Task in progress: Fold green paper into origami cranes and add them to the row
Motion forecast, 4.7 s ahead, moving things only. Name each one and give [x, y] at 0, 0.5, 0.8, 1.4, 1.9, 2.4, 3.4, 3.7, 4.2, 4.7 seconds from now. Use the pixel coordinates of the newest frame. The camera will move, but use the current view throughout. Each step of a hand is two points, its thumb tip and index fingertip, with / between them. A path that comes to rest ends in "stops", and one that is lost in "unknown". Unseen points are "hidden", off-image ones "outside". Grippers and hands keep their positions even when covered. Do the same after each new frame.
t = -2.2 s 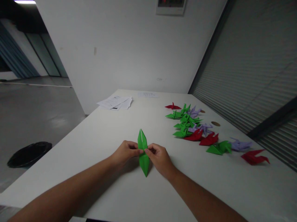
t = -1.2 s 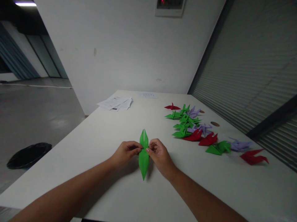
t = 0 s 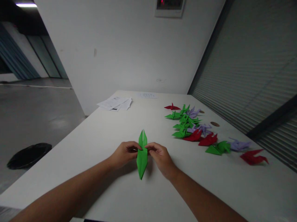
left hand: [142, 154]/[141, 151] [141, 151]/[141, 150] [141, 151]/[142, 151] [142, 151]/[135, 149] [141, 152]/[138, 153] [142, 151]/[141, 150] [141, 148]/[140, 145] [140, 148]/[137, 141] [139, 148]/[141, 147] [143, 157]/[141, 150]
right hand: [148, 151]/[145, 148] [144, 156]/[143, 148] [144, 152]/[144, 151] [145, 150]/[148, 151] [146, 150]/[150, 151] [147, 151]/[150, 149] [148, 153]/[143, 150] [146, 156]/[140, 148] stops

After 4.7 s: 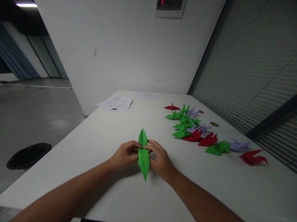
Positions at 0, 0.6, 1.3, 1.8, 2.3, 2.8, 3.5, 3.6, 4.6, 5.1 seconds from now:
green origami crane: [143, 154] [144, 144] [144, 146] [143, 150] [142, 147] [143, 146] stops
left hand: [143, 157]/[141, 150] [141, 153]/[142, 154] [143, 152]/[137, 149] [142, 151]/[136, 148] [141, 148]/[135, 149] [143, 152]/[142, 150] [144, 157]/[144, 150] [144, 156]/[144, 150] [142, 152]/[141, 149] [141, 152]/[137, 148]
right hand: [146, 155]/[142, 148] [144, 153]/[144, 153] [144, 150]/[150, 146] [143, 151]/[146, 148] [142, 156]/[144, 149] [143, 153]/[146, 150] [143, 153]/[144, 151] [144, 152]/[144, 150] [145, 150]/[146, 150] [146, 150]/[150, 150]

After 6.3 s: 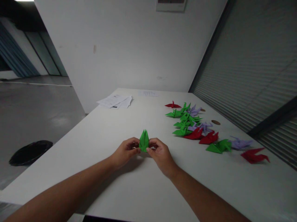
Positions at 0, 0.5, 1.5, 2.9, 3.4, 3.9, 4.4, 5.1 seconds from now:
left hand: [143, 151]/[142, 147] [142, 149]/[140, 134] [142, 147]/[135, 141] [143, 150]/[139, 147] [142, 148]/[135, 144] [143, 148]/[140, 148] [143, 149]/[143, 145] [141, 148]/[140, 148]

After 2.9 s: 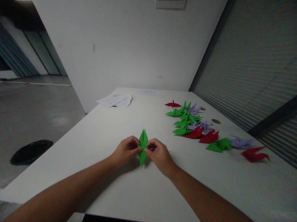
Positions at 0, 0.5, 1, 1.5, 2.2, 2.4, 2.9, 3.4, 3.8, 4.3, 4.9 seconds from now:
left hand: [143, 150]/[139, 147] [142, 147]/[134, 143] [142, 148]/[140, 147] [143, 148]/[143, 145] [141, 147]/[140, 147] [140, 145]/[140, 147] [142, 148]/[140, 146] [143, 157]/[142, 146] [142, 155]/[141, 144] [142, 150]/[139, 149] [142, 150]/[135, 145]

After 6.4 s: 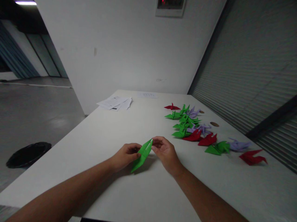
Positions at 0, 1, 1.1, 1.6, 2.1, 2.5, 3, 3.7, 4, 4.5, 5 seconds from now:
green origami crane: [142, 155] [145, 158] [145, 161] [145, 162] [145, 164] [145, 165] [145, 164] [145, 164] [146, 161] [145, 158] [140, 145]
left hand: [143, 156]/[145, 152] [141, 155]/[141, 154] [141, 157]/[142, 156] [141, 157]/[142, 157] [141, 160]/[141, 159] [141, 161]/[142, 161] [141, 159]/[141, 159] [141, 158]/[141, 159] [142, 157]/[141, 157] [142, 157]/[142, 155] [140, 148]/[138, 142]
right hand: [151, 147]/[152, 140] [158, 157]/[152, 153] [159, 160]/[152, 157] [158, 168]/[152, 161] [159, 169]/[154, 163] [160, 170]/[155, 164] [157, 168]/[153, 163] [155, 164]/[154, 166] [153, 159]/[155, 156] [151, 153]/[155, 151] [151, 147]/[153, 147]

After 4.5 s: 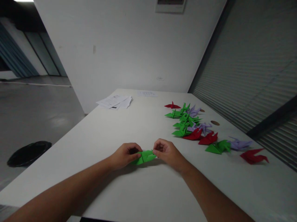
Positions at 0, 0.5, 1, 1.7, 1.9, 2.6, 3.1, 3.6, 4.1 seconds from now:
green origami crane: [144, 157] [140, 144] [141, 145] [143, 150] [145, 150] [145, 150] [144, 151] [145, 152] [141, 150]
left hand: [141, 156]/[142, 154] [139, 147]/[138, 141] [141, 147]/[139, 145] [142, 150]/[142, 150] [141, 148]/[144, 150] [141, 151]/[136, 139] [139, 154]/[136, 146] [138, 154]/[136, 151] [138, 150]/[131, 151]
right hand: [151, 152]/[155, 150] [151, 146]/[153, 146] [143, 152]/[145, 153] [143, 151]/[149, 148] [144, 149]/[148, 148] [144, 152]/[148, 151] [142, 154]/[142, 149] [143, 155]/[144, 151] [144, 154]/[145, 153]

